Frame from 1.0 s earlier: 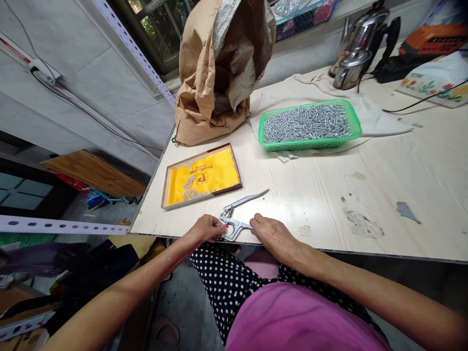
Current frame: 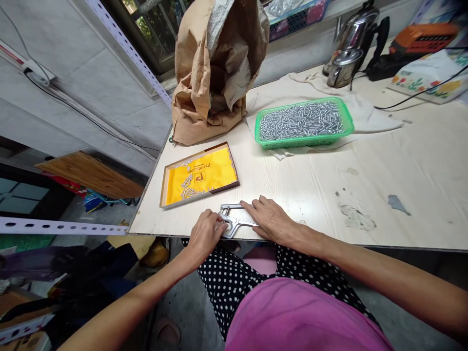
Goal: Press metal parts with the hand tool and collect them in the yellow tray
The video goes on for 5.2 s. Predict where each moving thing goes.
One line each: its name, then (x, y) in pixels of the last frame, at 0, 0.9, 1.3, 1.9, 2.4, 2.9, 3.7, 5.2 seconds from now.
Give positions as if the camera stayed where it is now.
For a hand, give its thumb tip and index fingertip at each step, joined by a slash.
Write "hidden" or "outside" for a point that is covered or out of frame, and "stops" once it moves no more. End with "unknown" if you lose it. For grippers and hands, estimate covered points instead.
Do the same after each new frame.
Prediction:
silver snap press pliers: (235, 220) (245, 215) (238, 206) (233, 214) (229, 221) (226, 216) (235, 214) (239, 218)
left hand: (227, 224)/(224, 223) (266, 222)/(256, 220) (263, 223)/(262, 211) (266, 235)/(272, 234) (253, 249)/(260, 243) (182, 188)/(185, 189) (226, 215)/(225, 218) (228, 221)/(224, 227)
right hand: (257, 223)/(242, 203) (264, 218)/(264, 222) (263, 217)/(264, 203) (240, 209)/(238, 211) (225, 218)/(223, 222) (241, 149)/(242, 148) (253, 226)/(253, 225) (258, 231)/(251, 195)

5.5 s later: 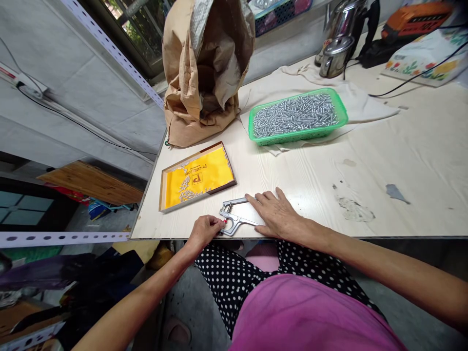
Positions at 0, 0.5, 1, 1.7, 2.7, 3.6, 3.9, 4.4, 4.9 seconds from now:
silver snap press pliers: (235, 219) (239, 216) (242, 211) (233, 220) (217, 227) (229, 218) (232, 217) stops
left hand: (226, 222)/(223, 229) (255, 224)/(257, 205) (262, 217)/(257, 214) (268, 236)/(269, 222) (174, 196)/(178, 197) (179, 193)/(181, 194) (198, 210)/(201, 214) (202, 221)/(208, 221) (219, 216)/(220, 215)
right hand: (258, 224)/(246, 197) (257, 222)/(245, 198) (260, 212)/(262, 213) (266, 200)/(267, 199) (210, 202)/(208, 204) (246, 224)/(245, 221) (248, 222)/(249, 221) stops

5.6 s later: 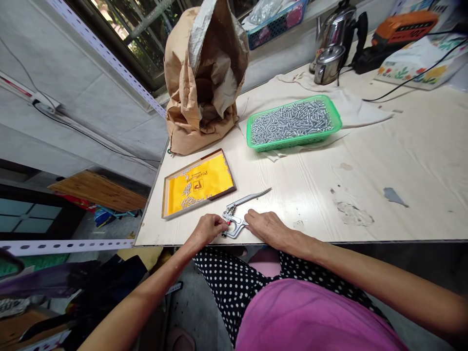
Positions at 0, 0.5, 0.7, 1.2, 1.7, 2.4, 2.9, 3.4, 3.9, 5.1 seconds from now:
silver snap press pliers: (237, 221) (238, 221) (237, 222) (236, 224) (240, 220) (245, 211) (233, 220) (230, 222) (232, 224) (236, 220)
left hand: (229, 226)/(226, 228) (232, 227)/(225, 233) (232, 228)/(225, 233) (233, 230)/(225, 235) (251, 231)/(251, 217) (262, 213)/(255, 216) (267, 236)/(267, 218) (265, 236)/(269, 229) (223, 215)/(227, 208) (214, 215)/(217, 214)
right hand: (249, 223)/(248, 223) (249, 228)/(248, 223) (252, 231)/(247, 200) (259, 228)/(247, 201) (258, 226)/(244, 204) (261, 211)/(262, 214) (263, 203)/(264, 200) (231, 218)/(231, 216) (222, 169)/(220, 172) (250, 222)/(251, 224)

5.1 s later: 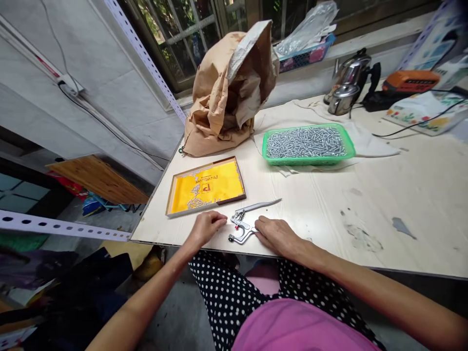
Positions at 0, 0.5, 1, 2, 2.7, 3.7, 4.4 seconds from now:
silver snap press pliers: (245, 226) (246, 226) (249, 227) (249, 231) (261, 226) (244, 230) (241, 237)
small metal pin: (226, 218) (228, 230) (237, 233) (238, 238) hidden hidden hidden
left hand: (222, 218)/(225, 218) (227, 228)/(227, 231) (242, 231)/(237, 233) (245, 238)/(237, 243) (267, 239)/(270, 215) (281, 254)/(284, 238) (286, 269)/(281, 250)
right hand: (259, 231)/(259, 233) (260, 231)/(257, 232) (266, 232)/(260, 235) (269, 236)/(261, 208) (277, 241)/(273, 218) (275, 217)/(275, 213) (231, 239)/(234, 238)

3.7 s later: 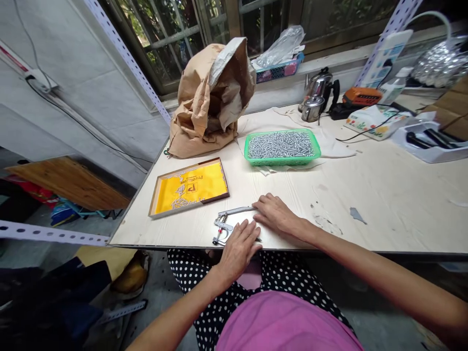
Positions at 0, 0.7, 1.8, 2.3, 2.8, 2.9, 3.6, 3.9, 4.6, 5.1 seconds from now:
silver snap press pliers: (227, 226) (225, 234) (228, 230) (229, 229) (230, 229) (230, 229) (231, 229) (232, 229) (241, 225) (241, 219)
small metal pin: hidden hidden hidden (199, 208) (219, 234) (219, 235) (219, 237) (220, 236) hidden hidden
left hand: (260, 246)/(263, 231) (265, 260)/(261, 243) (177, 194)/(179, 197) (197, 209)/(198, 209) (223, 233)/(219, 236) (224, 234)/(219, 237) (225, 237)/(218, 241) (228, 236)/(218, 241) (250, 235)/(254, 214) (256, 226)/(252, 223)
right hand: (255, 213)/(256, 210) (215, 236)/(218, 235) (240, 233)/(236, 233) (242, 233)/(242, 236) (246, 232)/(242, 236) (246, 231)/(242, 235) (250, 240)/(245, 204) (250, 234)/(243, 207) (255, 238)/(250, 212) (256, 226)/(257, 224)

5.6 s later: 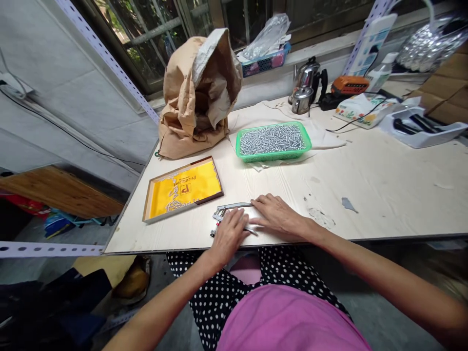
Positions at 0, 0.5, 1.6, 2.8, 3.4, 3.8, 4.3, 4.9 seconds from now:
small metal pin: hidden hidden hidden (211, 223) (216, 229) (216, 232) (216, 231) hidden
left hand: (250, 230)/(251, 216) (254, 239)/(257, 231) (165, 193)/(169, 199) (213, 221)/(212, 224) (219, 227)/(216, 233) (218, 229)/(216, 235) (219, 228)/(216, 235) (243, 227)/(246, 206)
right hand: (251, 221)/(252, 207) (240, 202)/(240, 201) (252, 153)/(251, 150) (243, 226)/(239, 231) (241, 227)/(240, 226) (242, 232)/(239, 200) (243, 228)/(239, 207) (245, 228)/(241, 207)

